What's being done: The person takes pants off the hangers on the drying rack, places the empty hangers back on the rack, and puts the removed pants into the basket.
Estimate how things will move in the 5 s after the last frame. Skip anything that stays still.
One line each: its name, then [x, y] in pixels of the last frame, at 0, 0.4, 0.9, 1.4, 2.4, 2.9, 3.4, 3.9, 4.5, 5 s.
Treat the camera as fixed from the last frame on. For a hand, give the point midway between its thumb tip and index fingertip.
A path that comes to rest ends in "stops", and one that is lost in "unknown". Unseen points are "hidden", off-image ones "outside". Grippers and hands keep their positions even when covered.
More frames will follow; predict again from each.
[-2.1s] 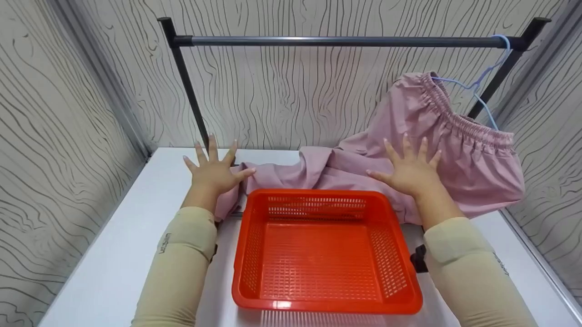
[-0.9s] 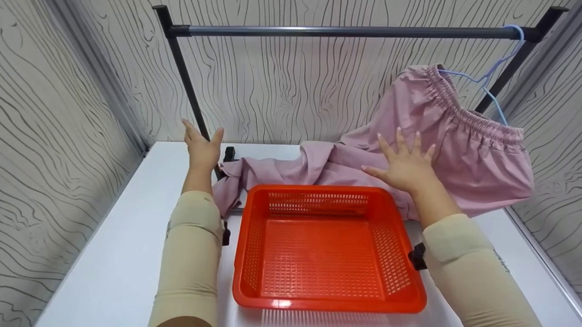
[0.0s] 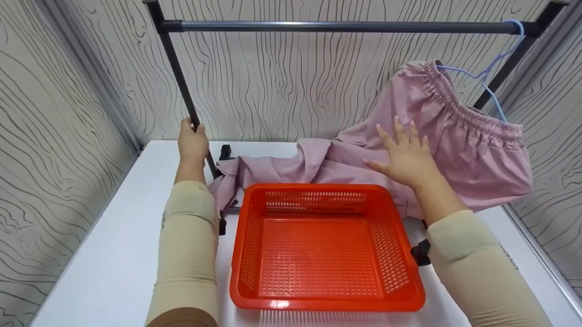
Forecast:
pink pants: [436, 136] [436, 136] [436, 136] [436, 136] [414, 148] [411, 144] [398, 138] [372, 133] [343, 139] [320, 163]
light blue wire hanger: [481, 79] [481, 79] [481, 79] [481, 79] [480, 77] [472, 68] [443, 63] [400, 67] [360, 84] [340, 125]
right hand: [378, 151] [401, 130] [466, 98] [506, 105] [506, 121] [504, 112] [482, 105] [443, 106] [407, 119] [388, 152]

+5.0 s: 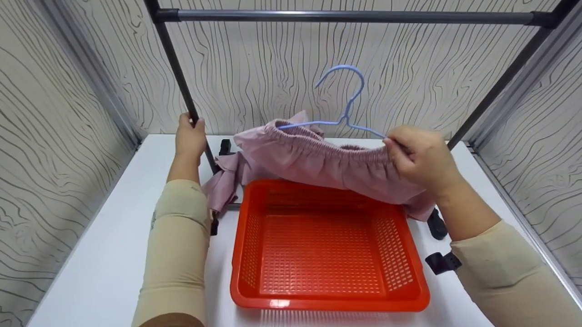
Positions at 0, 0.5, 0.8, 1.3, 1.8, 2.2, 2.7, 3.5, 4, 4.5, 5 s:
pink pants: [323, 165] [319, 175] [318, 175] [317, 175] [319, 183] [319, 183] [321, 182] [328, 177] [332, 177] stops
light blue wire hanger: [344, 123] [337, 141] [337, 141] [335, 141] [330, 152] [331, 153] [325, 151] [315, 145] [304, 139] [300, 137] [303, 128]
left hand: [205, 124] [204, 123] [205, 125] [245, 130] [289, 173] [287, 176] [283, 173] [273, 166] [266, 165] [263, 163] [266, 158]
right hand: [394, 151] [386, 166] [386, 167] [382, 167] [378, 175] [379, 176] [380, 179] [400, 172] [418, 170] [433, 173] [436, 173]

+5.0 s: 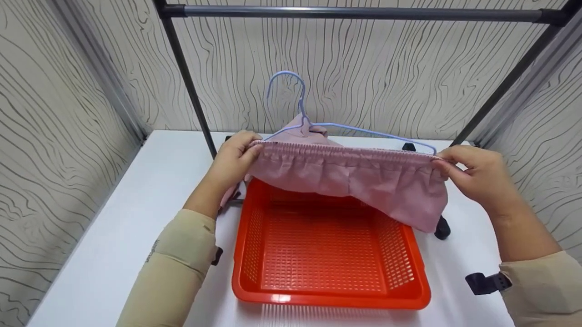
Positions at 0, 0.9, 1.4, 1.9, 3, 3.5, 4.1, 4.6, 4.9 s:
pink pants: [336, 173] [325, 177] [327, 182] [326, 182] [330, 180] [332, 180] [331, 190] stops
light blue wire hanger: [306, 125] [321, 126] [327, 136] [328, 139] [381, 118] [407, 102] [402, 101] [405, 95] [420, 80]
left hand: [270, 155] [283, 160] [286, 165] [287, 166] [287, 173] [287, 177] [290, 213] [290, 209] [287, 197]
right hand: [440, 172] [382, 189] [402, 158] [409, 154] [468, 133] [492, 127] [486, 127] [490, 125] [500, 120]

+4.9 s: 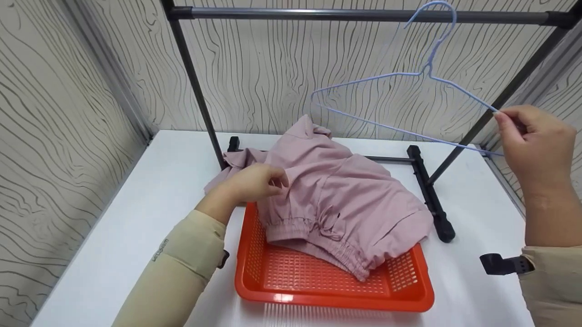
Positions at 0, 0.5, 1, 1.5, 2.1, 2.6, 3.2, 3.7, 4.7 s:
light blue wire hanger: [426, 82] [471, 66] [484, 69] [482, 72] [476, 78] stops
left hand: [291, 198] [291, 195] [291, 196] [290, 198] [289, 196] [289, 185] [291, 166] [285, 169] [287, 186]
right hand: [506, 123] [538, 124] [536, 131] [533, 137] [526, 125] [490, 120] [422, 154] [413, 186] [396, 196]

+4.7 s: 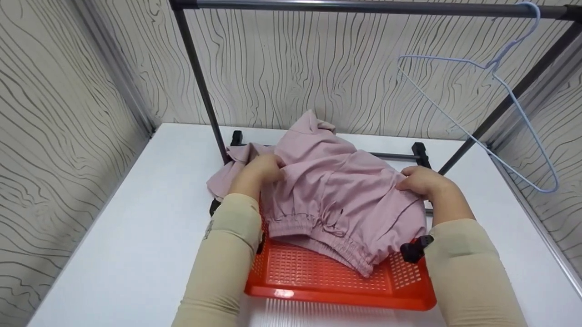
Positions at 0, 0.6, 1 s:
left hand: [290, 181] [286, 176] [288, 170]
right hand: [401, 193] [411, 182] [417, 166]

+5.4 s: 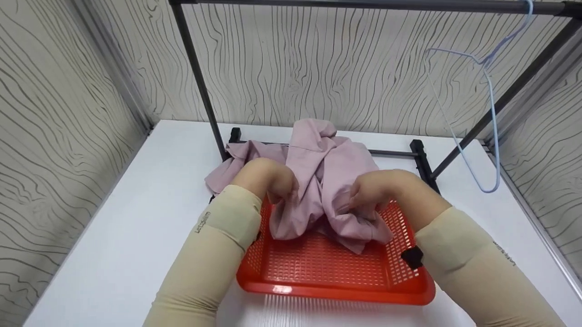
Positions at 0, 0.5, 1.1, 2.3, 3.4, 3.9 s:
left hand: [291, 207] [295, 157] [300, 167] [308, 178] [314, 173] [305, 159]
right hand: [363, 216] [374, 169] [373, 170] [365, 178] [370, 177] [377, 163]

